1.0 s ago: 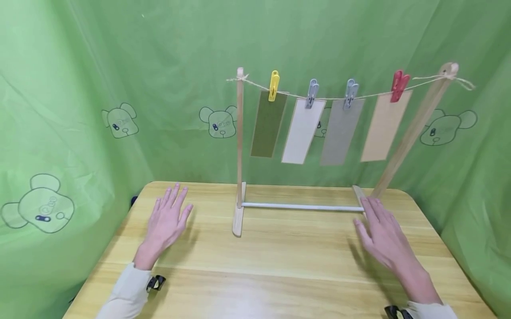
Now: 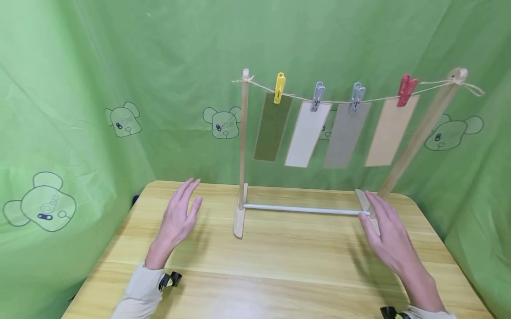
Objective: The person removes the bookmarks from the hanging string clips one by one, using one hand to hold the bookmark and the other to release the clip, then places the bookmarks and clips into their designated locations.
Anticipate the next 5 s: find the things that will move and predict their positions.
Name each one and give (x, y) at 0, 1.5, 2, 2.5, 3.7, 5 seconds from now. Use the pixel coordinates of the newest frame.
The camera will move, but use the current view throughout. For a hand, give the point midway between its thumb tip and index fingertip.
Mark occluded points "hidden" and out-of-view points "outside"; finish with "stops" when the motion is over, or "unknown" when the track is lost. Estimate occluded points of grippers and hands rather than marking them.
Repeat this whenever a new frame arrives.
left hand: (213, 188) (237, 177) (244, 171) (250, 168) (259, 159) (273, 156)
right hand: (373, 202) (360, 181) (355, 171) (350, 159) (336, 140) (317, 110)

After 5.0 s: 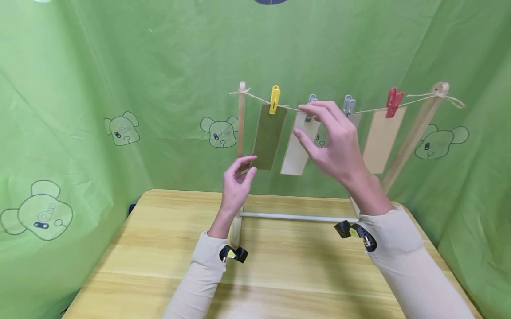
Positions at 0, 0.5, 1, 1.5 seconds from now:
right hand: (310, 120) (304, 103) (297, 90) (289, 86)

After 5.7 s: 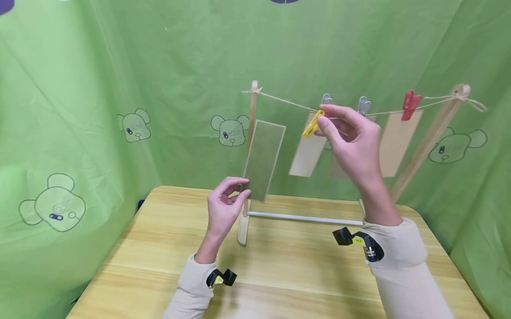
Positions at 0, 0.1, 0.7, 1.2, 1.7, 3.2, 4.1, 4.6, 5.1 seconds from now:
green bookmark: (264, 160) (265, 161) (260, 167) (255, 169) (244, 176) (218, 185) (214, 191) (216, 198) (218, 204)
yellow clothespin: (313, 124) (314, 126) (316, 143) (324, 157) (322, 168) (310, 195) (296, 201) (292, 205) (285, 210)
left hand: (261, 187) (261, 188) (259, 193) (255, 196) (247, 201) (223, 208) (220, 212) (222, 217) (224, 222)
right hand: (331, 116) (332, 118) (335, 136) (340, 147) (339, 161) (324, 191) (310, 197) (306, 201) (300, 206)

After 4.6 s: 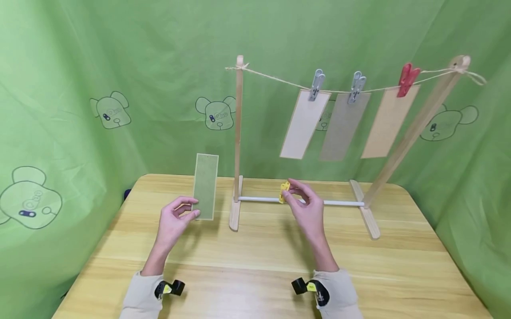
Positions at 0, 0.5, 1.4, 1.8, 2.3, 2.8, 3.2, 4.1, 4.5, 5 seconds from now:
green bookmark: (205, 187) (214, 190) (232, 217) (235, 220) (232, 227) (236, 236) (230, 241) (229, 242) (228, 245) (225, 254)
yellow clothespin: (284, 191) (277, 196) (271, 204) (268, 209) (261, 216) (262, 221) (260, 224) hidden hidden (258, 227)
left hand: (212, 207) (214, 211) (216, 221) (218, 225) (219, 228) stops
right hand: (298, 187) (292, 191) (283, 197) (280, 202) (273, 209) (272, 212) (270, 214) (269, 217) (268, 218) (271, 215)

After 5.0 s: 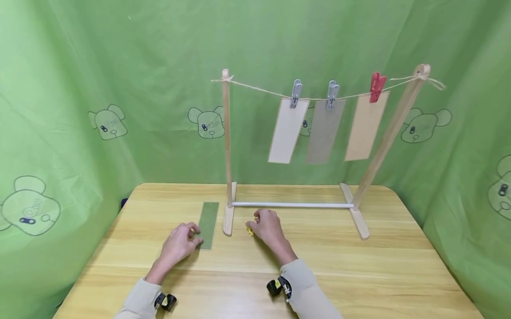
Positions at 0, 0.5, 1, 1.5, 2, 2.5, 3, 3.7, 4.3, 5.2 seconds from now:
left hand: (214, 235) (216, 228) (221, 218) (229, 208) (241, 204) (251, 198) (258, 192) (263, 178) (270, 168) (278, 160)
right hand: (263, 218) (265, 214) (271, 206) (277, 201) (287, 192) (297, 188) (304, 182) (306, 174) (312, 162) (317, 148)

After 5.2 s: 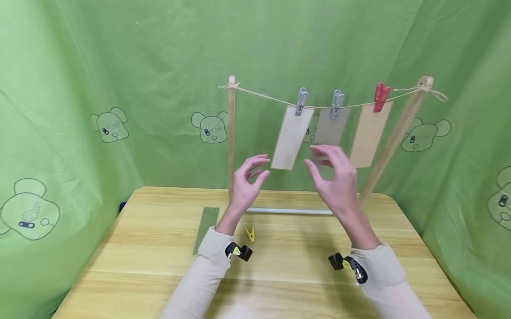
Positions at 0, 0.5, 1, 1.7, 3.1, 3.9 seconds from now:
left hand: (281, 166) (285, 161) (288, 161) (291, 165) (287, 169) (286, 170)
right hand: (321, 155) (321, 146) (324, 139) (326, 127) (332, 104) (320, 82)

